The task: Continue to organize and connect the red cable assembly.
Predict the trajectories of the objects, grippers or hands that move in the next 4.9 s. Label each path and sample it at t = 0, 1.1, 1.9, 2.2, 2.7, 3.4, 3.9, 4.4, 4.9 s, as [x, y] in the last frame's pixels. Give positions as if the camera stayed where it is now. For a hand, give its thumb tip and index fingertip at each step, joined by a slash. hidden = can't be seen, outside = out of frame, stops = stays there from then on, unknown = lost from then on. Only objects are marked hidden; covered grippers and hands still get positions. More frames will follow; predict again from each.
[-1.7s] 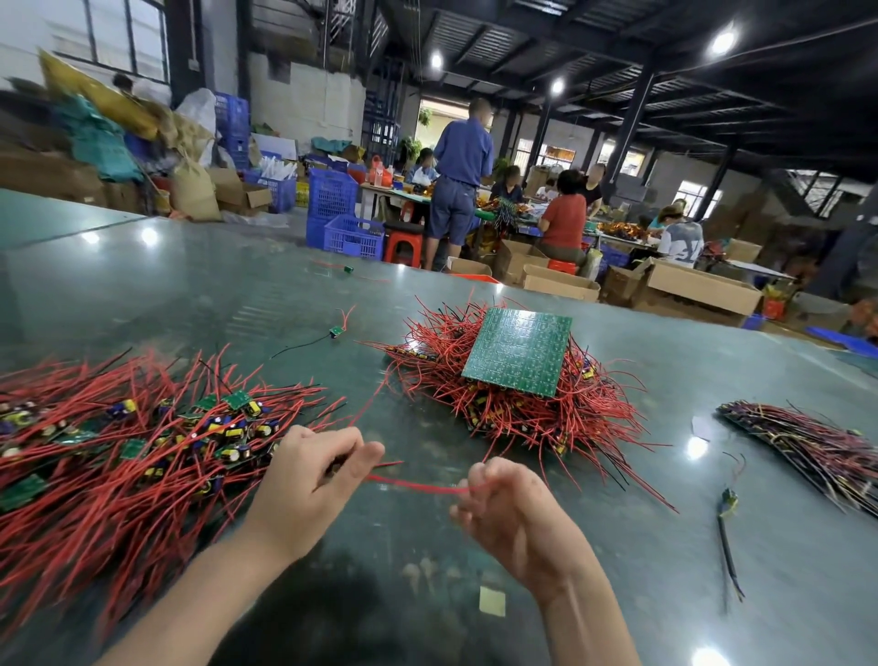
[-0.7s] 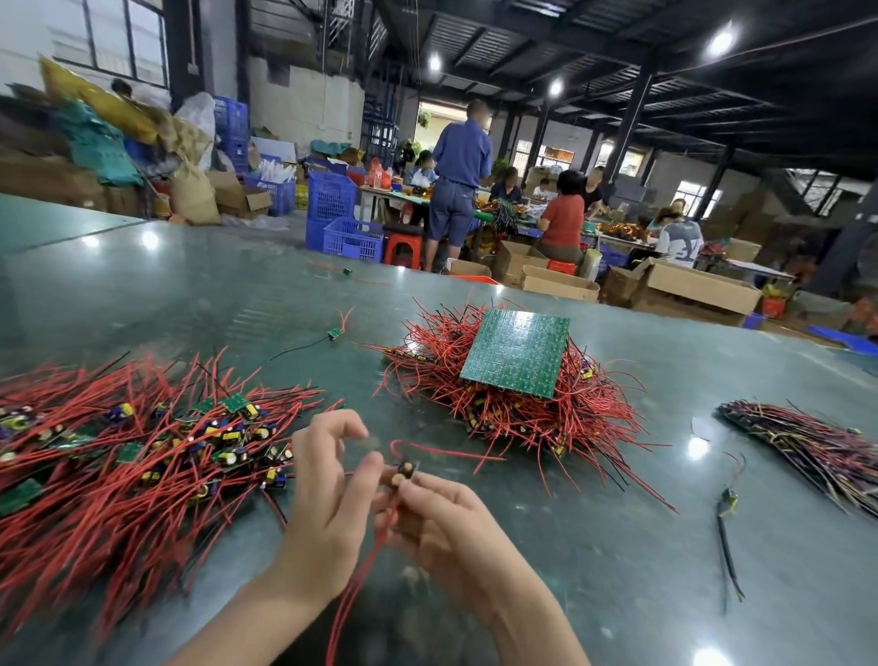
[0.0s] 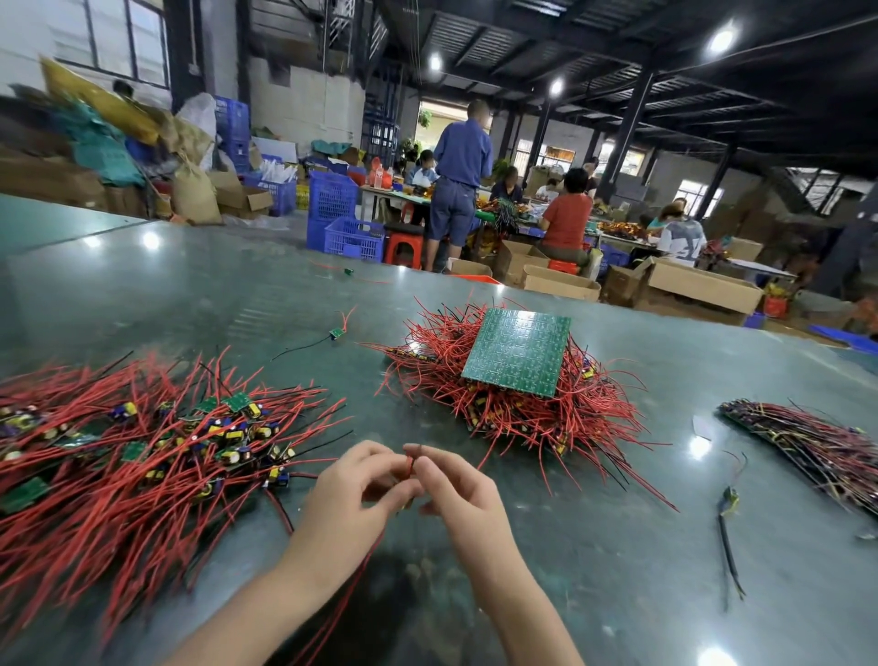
small circuit module with red and black wires: [405, 471] [418, 495] [405, 507] [406, 489] [402, 481] [388, 502] [406, 503] [422, 491] [424, 491]
left hand: [419, 485]/[427, 477] [416, 497]/[426, 484] [416, 481]/[431, 507] [410, 470]/[420, 502] [406, 470]/[397, 506] [430, 484]/[383, 518] [429, 486]/[399, 515] [422, 488]/[424, 514] [419, 489]/[422, 515]
right hand: [410, 465]/[399, 456] [424, 468]/[424, 469] [438, 460]/[435, 434] [433, 456]/[437, 431] [429, 460]/[420, 455] [475, 449]/[461, 436] [481, 443]/[465, 434] [467, 450]/[465, 437] [479, 444]/[478, 439]

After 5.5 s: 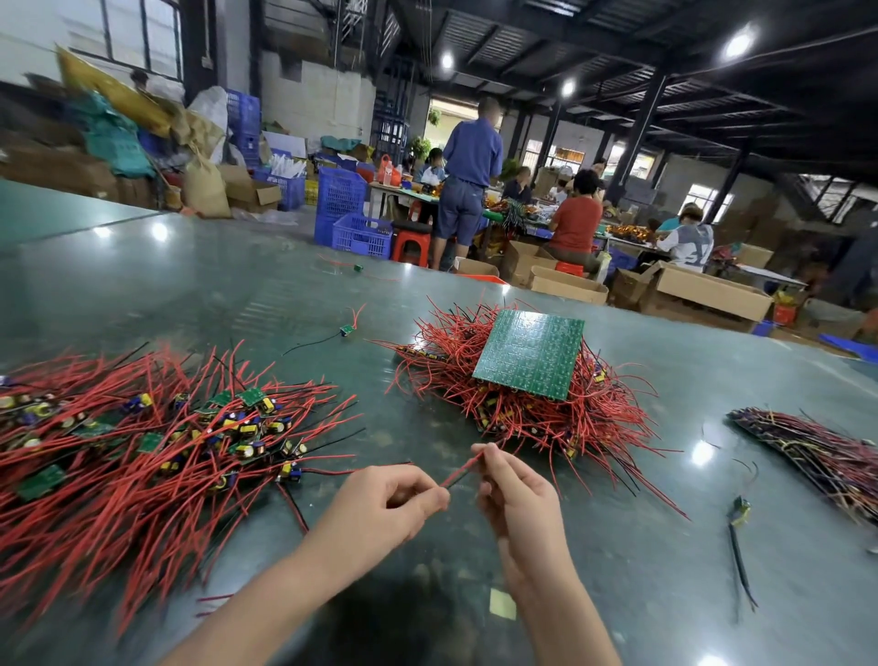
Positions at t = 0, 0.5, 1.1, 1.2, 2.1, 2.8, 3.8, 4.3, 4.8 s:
small circuit module with red and black wires: [439, 488] [432, 484] [428, 480] [433, 484] [437, 480] [429, 473] [396, 503] [379, 466] [382, 490]
left hand: [446, 493]/[443, 516] [433, 483]/[439, 511] [425, 480]/[432, 509] [436, 486]/[441, 507] [437, 489]/[451, 492] [428, 479]/[433, 487] [415, 491]/[385, 498] [400, 454]/[372, 476] [401, 474]/[370, 494]
right hand: [480, 446]/[465, 448] [477, 451]/[468, 442] [454, 457]/[448, 456] [469, 453]/[459, 453] [446, 464]/[449, 463] [429, 471]/[441, 465] [428, 502]/[431, 490] [471, 453]/[464, 449] [524, 450]/[497, 448]

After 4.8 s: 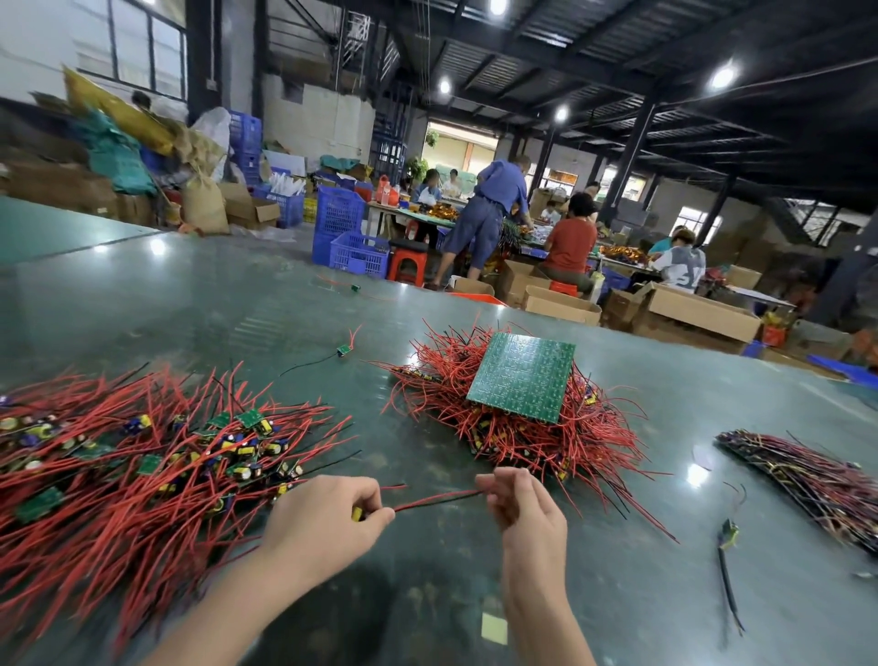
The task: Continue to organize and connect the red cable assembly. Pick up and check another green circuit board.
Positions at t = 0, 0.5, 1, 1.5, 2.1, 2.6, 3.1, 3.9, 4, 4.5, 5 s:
small circuit module with red and black wires: [377, 512] [218, 363] hidden hidden hidden hidden hidden hidden hidden hidden hidden
large green circuit board panel with red wires: [521, 376] [521, 376] [521, 376] [529, 375] [544, 366] [550, 350] [449, 367] [472, 463] [474, 476] [456, 488] [454, 497]
left hand: [396, 497]/[365, 517] [222, 352]/[219, 348] [415, 406]/[408, 382] [501, 400]/[483, 384] [517, 357]/[502, 374] [530, 355]/[523, 356] [402, 382]/[404, 374] [428, 505]/[411, 441] [424, 521]/[421, 454] [440, 517]/[428, 482] [438, 525]/[414, 466]
right hand: [516, 473]/[490, 471] [526, 485]/[505, 483] [497, 482]/[485, 479] [496, 477]/[474, 472] [494, 481]/[472, 473] [499, 480]/[477, 471] [530, 498]/[530, 489] [498, 456]/[511, 449] [481, 458]/[500, 448] [448, 489]/[479, 457] [444, 490]/[483, 470]

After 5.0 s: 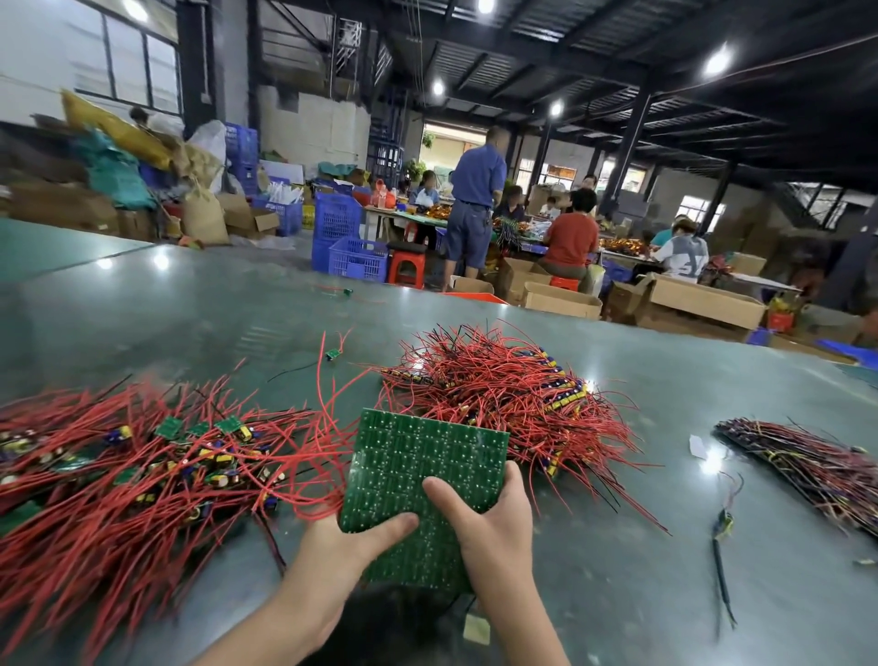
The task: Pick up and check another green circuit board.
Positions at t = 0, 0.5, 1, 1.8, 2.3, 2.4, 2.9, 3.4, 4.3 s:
large green circuit board panel with red wires: [423, 497] [417, 500] [416, 499] [548, 486] [566, 526] stops
green circuit board strip with red wires: hidden hidden hidden [350, 483] [365, 482] [385, 490] [422, 462] [407, 482] [408, 486]
left hand: [414, 526]/[389, 467] [412, 526]/[390, 483] [415, 526]/[384, 469] [389, 503]/[382, 493] [392, 497]/[383, 479] [408, 515]/[391, 485] [373, 477]/[398, 464] [389, 495]/[395, 477] [396, 504]/[388, 477]
right hand: [420, 490]/[460, 469] [416, 485]/[463, 479] [415, 482]/[466, 477] [566, 457]/[569, 486] [508, 468]/[526, 438] [477, 457]/[489, 426] [461, 467]/[471, 442] [421, 473]/[450, 449] [410, 492]/[449, 476]

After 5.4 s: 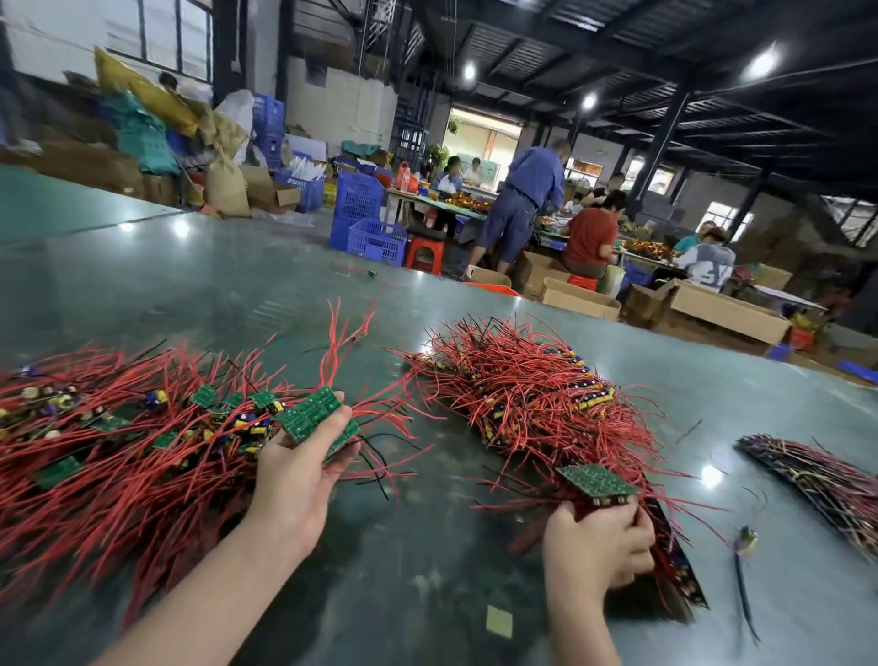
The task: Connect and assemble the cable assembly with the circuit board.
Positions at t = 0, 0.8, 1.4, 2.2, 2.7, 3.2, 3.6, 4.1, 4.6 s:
green circuit board strip with red wires: [316, 420] [408, 443] [433, 471] [433, 471] [433, 471] [429, 470] [404, 457] [389, 450] [408, 455]
medium green circuit board piece with red wires: [597, 482] [616, 522] stops
small green circuit board piece with red wires: hidden hidden hidden hidden hidden hidden [464, 459] [591, 469] [589, 488]
left hand: [346, 415]/[340, 400] [408, 455]/[406, 415] [423, 487]/[428, 459] [429, 487]/[429, 452] [428, 488]/[425, 460] [425, 484]/[423, 460] [415, 467]/[406, 447] [397, 451]/[391, 434] [412, 464]/[412, 443]
right hand: [568, 504]/[632, 505] [490, 467]/[487, 433] [434, 486]/[425, 472] [436, 490]/[430, 473] [435, 487]/[428, 468] [434, 483]/[429, 459] [448, 475]/[449, 462] [555, 462]/[595, 448] [472, 470]/[461, 466]

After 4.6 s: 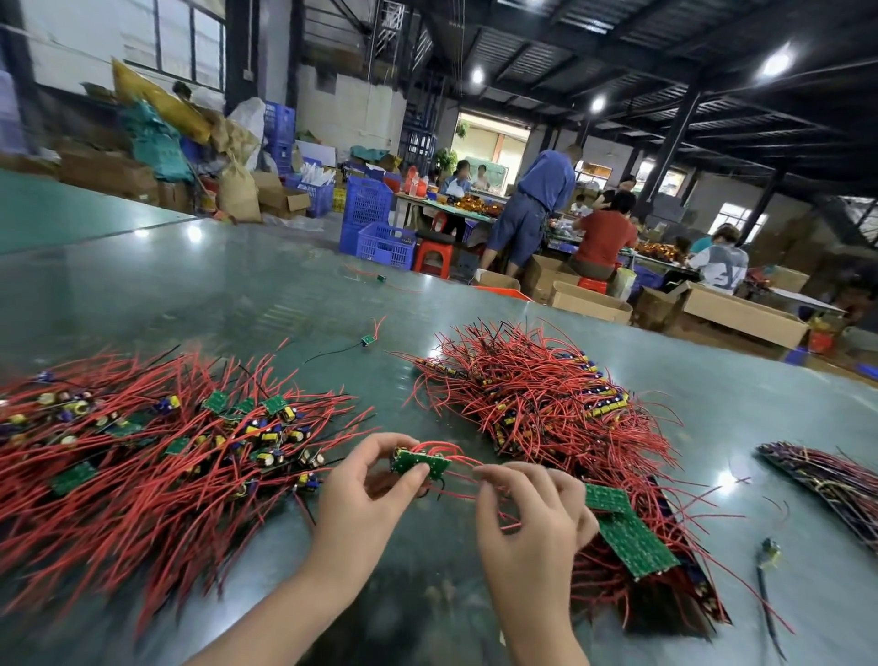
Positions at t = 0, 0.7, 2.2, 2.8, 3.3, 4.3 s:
green circuit board strip with red wires: [418, 463] [434, 477] [414, 471] [392, 524] hidden hidden
small circuit module with red and black wires: hidden hidden [473, 470] [486, 476] [487, 469] [456, 525]
left hand: [423, 472]/[422, 450] [439, 487]/[442, 464] [436, 482]/[431, 447] [438, 508]/[439, 463] [406, 473]/[401, 405] [472, 551]/[471, 544]
right hand: [483, 479]/[471, 474] [452, 490]/[450, 477] [468, 481]/[472, 462] [490, 468]/[464, 453] [498, 469]/[479, 465] [447, 495]/[449, 500]

